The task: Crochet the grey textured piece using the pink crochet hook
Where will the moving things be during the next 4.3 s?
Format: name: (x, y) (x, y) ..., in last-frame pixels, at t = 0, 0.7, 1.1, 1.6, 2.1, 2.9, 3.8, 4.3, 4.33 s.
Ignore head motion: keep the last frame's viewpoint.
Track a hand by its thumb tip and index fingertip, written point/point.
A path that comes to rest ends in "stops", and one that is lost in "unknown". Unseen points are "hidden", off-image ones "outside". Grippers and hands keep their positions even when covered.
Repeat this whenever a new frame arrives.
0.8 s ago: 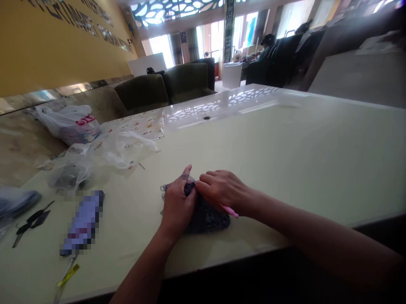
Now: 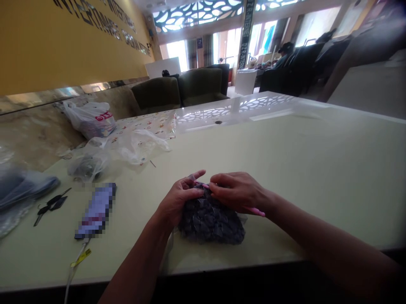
pink crochet hook: (231, 198) (239, 195) (231, 184) (238, 175) (225, 197) (243, 187) (237, 185) stops
grey textured crochet piece: (210, 217) (208, 219) (213, 217) (222, 211) (217, 216) (208, 222) (213, 225) (217, 219) (217, 219)
left hand: (206, 192)/(206, 171) (204, 193)/(206, 176) (207, 192)/(208, 175) (189, 171)/(186, 159) (210, 185)/(191, 160) (196, 188)/(193, 161) (207, 193)/(202, 166) (210, 191)/(209, 188) (208, 190)/(208, 188)
right hand: (217, 190)/(212, 192) (221, 192)/(226, 201) (216, 187)/(216, 191) (220, 176)/(219, 180) (213, 185)/(214, 189) (221, 187)/(219, 191) (219, 189)/(219, 191) (218, 183)/(209, 182) (218, 182)/(210, 182)

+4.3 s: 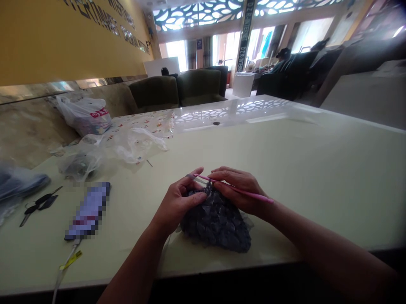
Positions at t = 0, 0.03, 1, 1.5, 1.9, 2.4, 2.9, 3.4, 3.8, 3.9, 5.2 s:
pink crochet hook: (233, 188) (235, 188) (230, 198) (237, 196) (234, 183) (232, 187) (224, 199) (231, 209) (238, 189) (231, 192) (235, 189)
grey textured crochet piece: (214, 220) (214, 220) (210, 214) (213, 221) (213, 221) (216, 223) (213, 225) (208, 229) (204, 225) (209, 227) (216, 223)
left hand: (207, 192)/(206, 189) (206, 191)/(206, 189) (201, 187)/(193, 163) (198, 192)/(199, 166) (197, 187)/(196, 166) (201, 186)/(188, 158) (207, 189)/(190, 162) (198, 194)/(198, 164) (196, 190)/(196, 166) (204, 192)/(202, 169) (181, 172)/(201, 171)
right hand: (216, 184)/(207, 183) (216, 183)/(208, 183) (213, 188)/(212, 194) (216, 195)/(212, 196) (218, 185)/(215, 191) (212, 186)/(210, 189) (208, 190)/(209, 193) (212, 202)/(207, 201) (218, 192)/(215, 196) (214, 194)/(212, 195) (215, 185)/(210, 183)

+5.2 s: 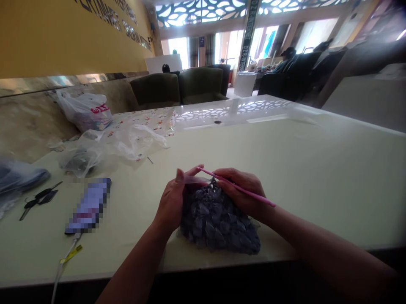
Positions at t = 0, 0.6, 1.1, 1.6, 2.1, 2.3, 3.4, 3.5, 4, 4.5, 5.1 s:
pink crochet hook: (237, 187) (233, 191) (239, 196) (232, 200) (220, 207) (226, 205) (221, 204) (224, 202) (239, 185) (234, 175) (227, 190)
grey textured crochet piece: (217, 220) (216, 224) (211, 224) (212, 219) (211, 219) (213, 223) (211, 217) (212, 221) (208, 211) (220, 213) (214, 220)
left hand: (182, 168)/(202, 168) (213, 202)/(214, 181) (202, 200)/(205, 197) (201, 193)/(201, 168) (209, 193)/(209, 176) (209, 198)/(212, 177) (208, 191)/(204, 170) (207, 196)/(208, 172) (201, 189)/(203, 181) (198, 182)/(200, 172) (209, 188)/(190, 159)
right hand: (217, 182)/(211, 180) (216, 194)/(207, 190) (218, 197)/(213, 204) (214, 196)/(215, 202) (209, 194)/(210, 200) (209, 198)/(211, 201) (209, 194)/(210, 199) (210, 196)/(211, 200) (220, 187)/(223, 194) (218, 175)/(218, 182) (209, 190)/(208, 192)

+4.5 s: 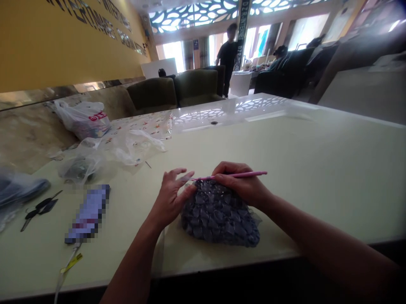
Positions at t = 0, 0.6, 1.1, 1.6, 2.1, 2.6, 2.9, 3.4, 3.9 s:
pink crochet hook: (229, 177) (223, 191) (225, 206) (235, 184) (227, 202) (237, 189) (235, 192) (232, 200) (231, 194)
grey textured crochet piece: (218, 215) (211, 222) (211, 227) (202, 224) (208, 229) (208, 224) stops
left hand: (194, 185)/(196, 175) (205, 190)/(187, 162) (202, 196)/(195, 165) (191, 192)/(190, 167) (200, 196)/(185, 161) (198, 193)/(183, 160) (200, 193)/(185, 161) (201, 195)/(190, 164) (202, 195)/(192, 164)
right hand: (213, 177)/(214, 184) (205, 192)/(205, 195) (208, 197)/(206, 199) (215, 187)/(215, 193) (208, 197)/(206, 200) (216, 188)/(219, 198) (213, 190)/(218, 201) (210, 196)/(218, 205) (210, 192)/(215, 201)

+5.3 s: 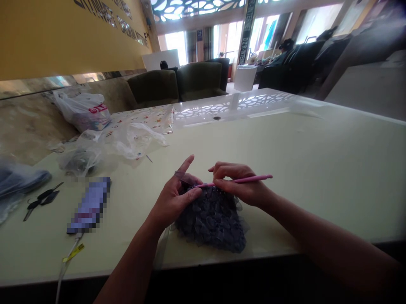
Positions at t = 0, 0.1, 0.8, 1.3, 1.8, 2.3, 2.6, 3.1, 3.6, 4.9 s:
pink crochet hook: (234, 182) (235, 181) (232, 183) (225, 194) (220, 197) (236, 192) (239, 179) (232, 191) (222, 200) (238, 178)
left hand: (201, 188)/(193, 159) (197, 188)/(199, 168) (195, 184)/(201, 179) (206, 188)/(187, 155) (210, 187)/(193, 162) (195, 190)/(193, 161) (195, 190)/(197, 166) (204, 196)/(190, 157) (210, 192)/(188, 157) (192, 177)/(202, 175)
right hand: (215, 181)/(221, 191) (216, 181)/(222, 190) (212, 184)/(218, 192) (206, 194)/(211, 196) (209, 183)/(213, 192) (214, 189)/(216, 194) (220, 181)/(225, 189) (211, 189)/(218, 198) (209, 186)/(214, 197) (217, 172)/(215, 177)

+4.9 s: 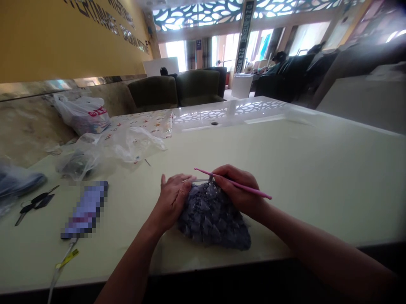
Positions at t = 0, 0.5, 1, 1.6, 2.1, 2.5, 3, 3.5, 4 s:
pink crochet hook: (233, 183) (232, 180) (232, 183) (235, 188) (217, 206) (228, 198) (231, 185) (227, 187) (220, 201)
grey textured crochet piece: (212, 216) (211, 217) (215, 222) (203, 230) (204, 217) (205, 225) (206, 230) (210, 223) (211, 224)
left hand: (189, 182)/(200, 180) (193, 172)/(183, 156) (199, 192)/(193, 162) (192, 193)/(188, 160) (200, 192)/(188, 167) (192, 195)/(188, 164) (190, 194)/(190, 165) (197, 188)/(196, 170) (206, 191)/(195, 169)
right hand: (214, 177)/(212, 182) (215, 177)/(211, 182) (215, 184)/(210, 188) (216, 191)/(211, 197) (206, 193)/(208, 200) (209, 198)/(209, 200) (214, 188)/(218, 196) (208, 184)/(210, 190) (206, 189)/(208, 195)

